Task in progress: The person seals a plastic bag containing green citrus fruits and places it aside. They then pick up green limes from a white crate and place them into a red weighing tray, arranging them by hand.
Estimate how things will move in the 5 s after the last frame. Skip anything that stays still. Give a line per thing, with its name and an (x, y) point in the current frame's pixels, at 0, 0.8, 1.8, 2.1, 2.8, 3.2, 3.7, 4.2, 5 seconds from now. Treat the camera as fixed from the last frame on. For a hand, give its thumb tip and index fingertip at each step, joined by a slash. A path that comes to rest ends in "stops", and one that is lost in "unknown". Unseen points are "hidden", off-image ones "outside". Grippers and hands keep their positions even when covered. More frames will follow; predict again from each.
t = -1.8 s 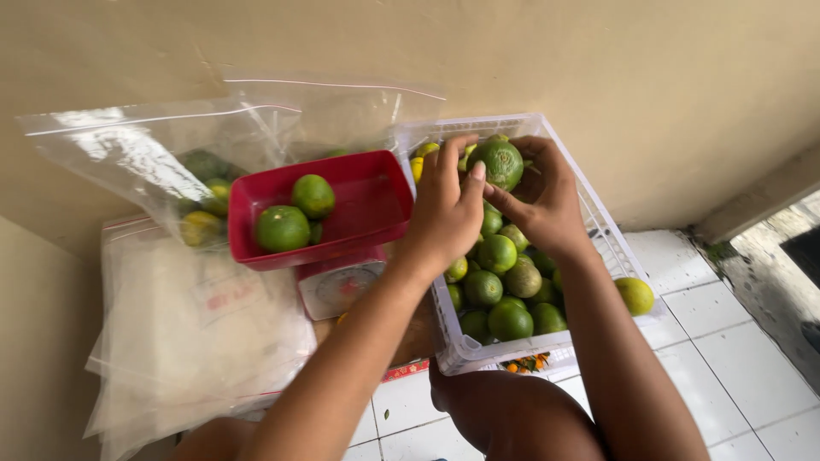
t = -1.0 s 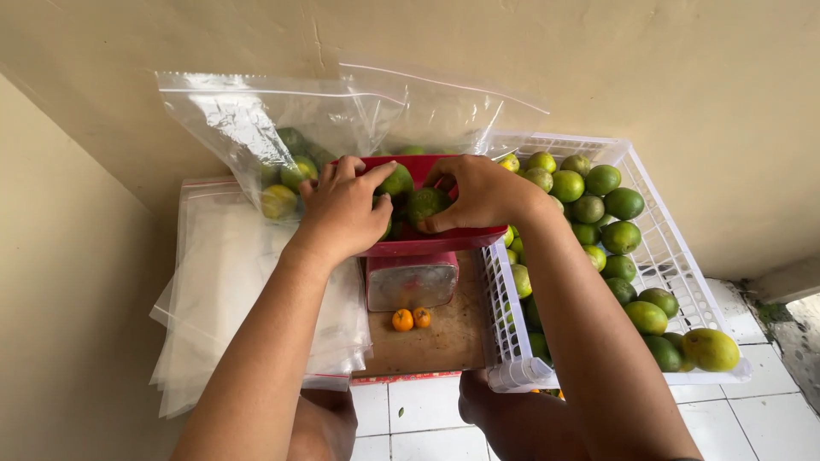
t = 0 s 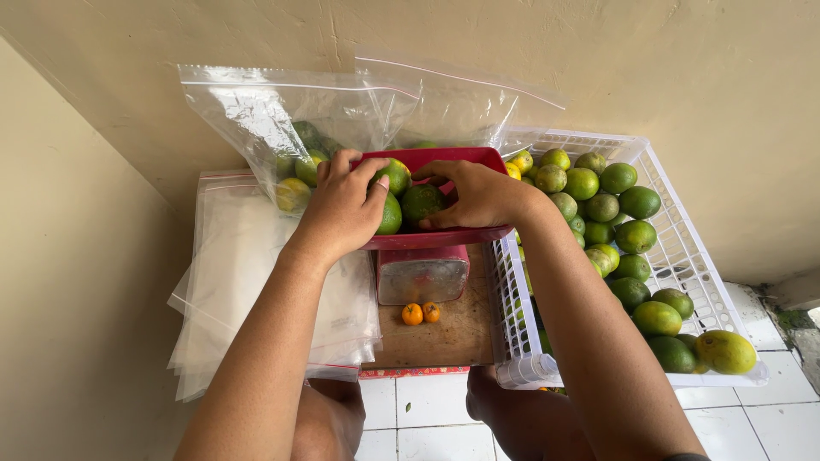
dull gray-green lime: hidden hidden hidden hidden hidden (569, 214) (569, 211) (604, 207) (600, 217)
yellow-green lime with brown patches: hidden hidden hidden hidden hidden hidden hidden (568, 186) (561, 202)
left hand: (382, 181)/(388, 166) (387, 182)/(387, 169) (490, 184)/(494, 162) (591, 234)/(607, 209) (537, 233)/(541, 194) (539, 210)/(540, 200) (547, 220)/(546, 193) (563, 177)/(570, 161) (552, 170)/(564, 181)
right hand: (416, 224)/(411, 179) (416, 225)/(420, 189) (522, 168)/(517, 143) (576, 200)/(580, 182) (570, 233)/(569, 188) (558, 225)/(564, 206) (562, 226)/(573, 205) (621, 193)/(605, 190) (620, 199)/(601, 195)

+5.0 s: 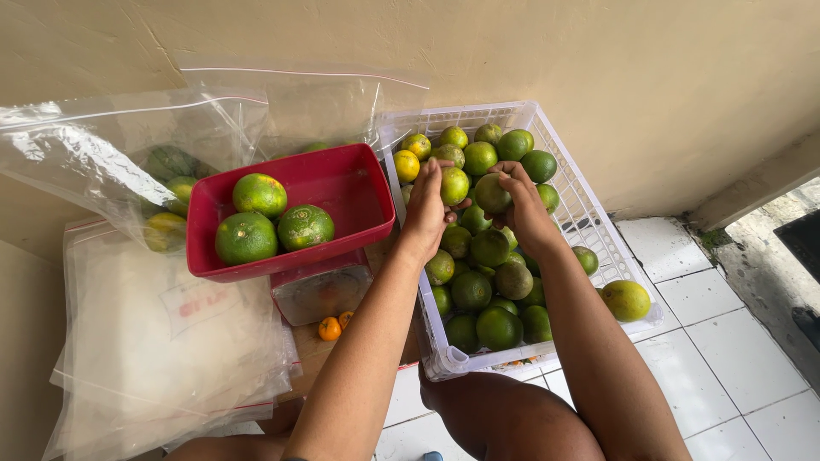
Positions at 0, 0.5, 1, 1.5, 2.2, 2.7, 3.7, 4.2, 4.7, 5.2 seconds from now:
dull gray-green lime: (493, 193) (488, 188) (493, 184) (498, 191) (502, 190) (498, 192) (499, 181) (416, 135) (301, 171) (303, 186)
yellow-green lime with brown patches: (451, 186) (445, 180) (454, 187) (453, 188) (453, 183) (455, 201) (436, 209) (422, 215) hidden hidden
left hand: (432, 156)/(451, 163) (443, 155)/(443, 169) (430, 159)/(458, 162) (458, 159)/(457, 170) (450, 165)/(453, 160) (478, 197)/(454, 189) (472, 211)/(494, 185) (326, 149)/(339, 125) (245, 199)/(246, 184) (250, 200)/(236, 184)
right hand: (505, 173)/(491, 171) (471, 192)/(491, 172) (519, 163)/(492, 160) (480, 182)/(493, 177) (480, 189)/(493, 175) (475, 199)/(496, 176) (492, 178)/(509, 160) (405, 146)/(426, 103) (292, 184)/(299, 146) (300, 198)/(299, 167)

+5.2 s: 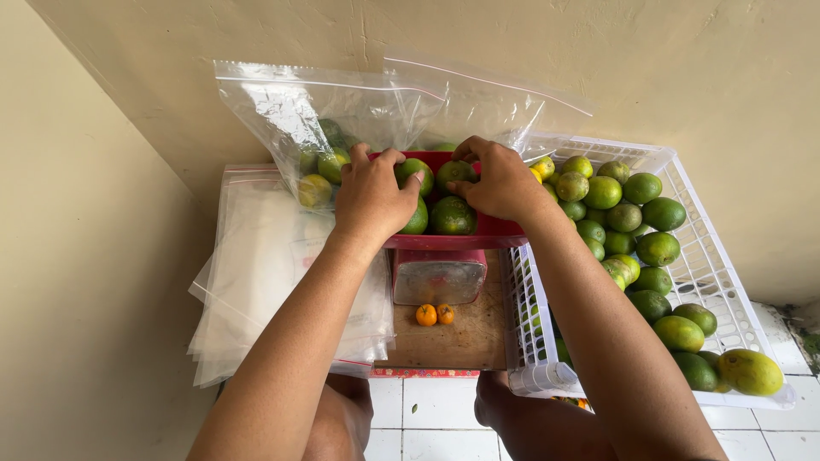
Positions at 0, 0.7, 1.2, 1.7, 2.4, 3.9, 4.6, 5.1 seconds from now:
yellow-green lime with brown patches: hidden hidden hidden hidden hidden (597, 224) (579, 219) (580, 215)
large dark green lime: (600, 280) (600, 280) (600, 280) (600, 280) (600, 280) (624, 228) (622, 233) (616, 224)
left hand: (416, 179)/(400, 163) (420, 178)/(402, 165) (419, 179)/(401, 164) (429, 178)/(410, 158) (618, 243)/(615, 221) (597, 243)/(593, 210) (579, 205)/(573, 196) (584, 196)/(573, 198)
right hand: (451, 188)/(455, 161) (457, 190)/(458, 165) (461, 191)/(453, 164) (468, 185)/(465, 161) (634, 138)/(634, 128) (607, 235)/(637, 211) (630, 218)/(623, 209) (628, 214)/(618, 204)

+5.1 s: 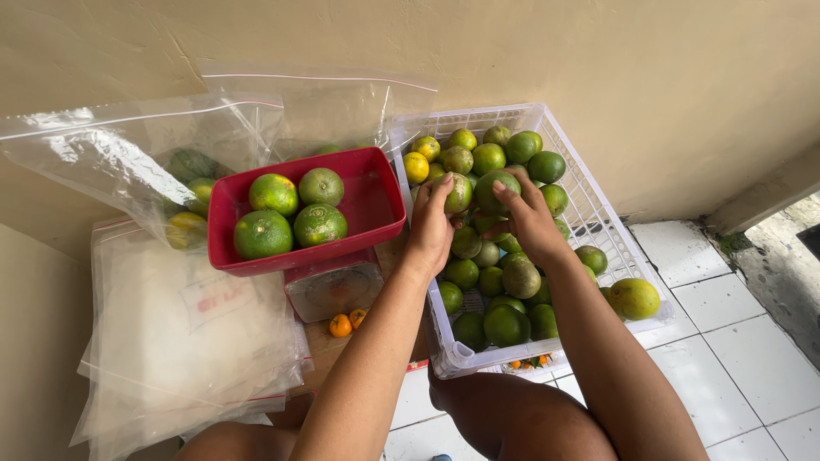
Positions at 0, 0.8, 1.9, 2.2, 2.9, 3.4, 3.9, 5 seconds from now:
yellow-green lime with brown patches: (452, 192) (457, 193) (451, 194) (448, 191) (451, 186) (460, 194) (457, 204) (426, 225)
large dark green lime: (497, 191) (499, 193) (500, 190) (499, 192) (509, 192) (509, 197) (503, 190) (403, 148)
left hand: (453, 172)/(449, 176) (438, 165)/(456, 173) (427, 167)/(448, 172) (478, 183)/(434, 181) (440, 172)/(449, 170) (456, 186)/(454, 174) (468, 210)/(465, 193) (374, 173)/(403, 124)
right hand: (495, 181)/(491, 171) (533, 168)/(497, 172) (493, 195)/(511, 166) (494, 190)/(493, 170) (497, 190)/(500, 173) (517, 170)/(500, 175) (507, 176)/(506, 167) (406, 154)/(425, 108)

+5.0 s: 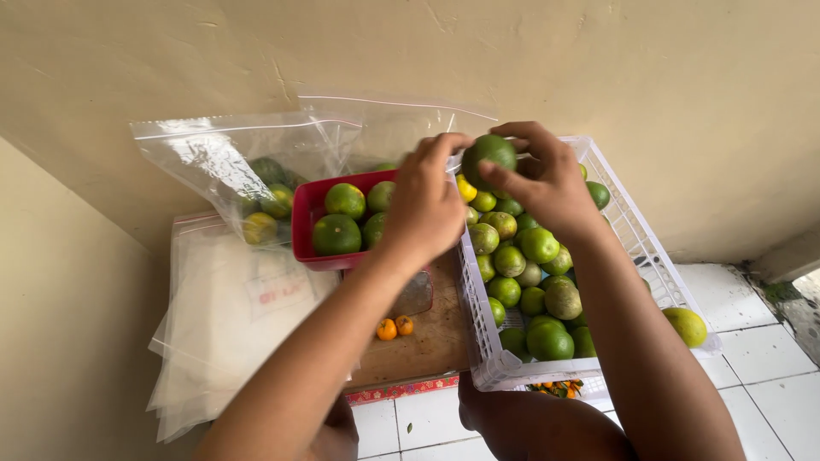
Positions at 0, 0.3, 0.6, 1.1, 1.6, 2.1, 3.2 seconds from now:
large dark green lime: (488, 161) (427, 202) (425, 218) (426, 223) (423, 221) (426, 224) hidden
left hand: (443, 186)/(472, 144) (397, 209)/(401, 187) (387, 224)/(393, 206) (391, 223)/(392, 205) (395, 228)/(405, 215) (398, 229)/(407, 220) (481, 209)/(485, 206)
right hand: (474, 170)/(492, 132) (414, 215)/(421, 174) (410, 211)/(424, 196) (415, 222)/(422, 205) (432, 212)/(428, 203) (430, 219)/(432, 208) (509, 191)/(509, 185)

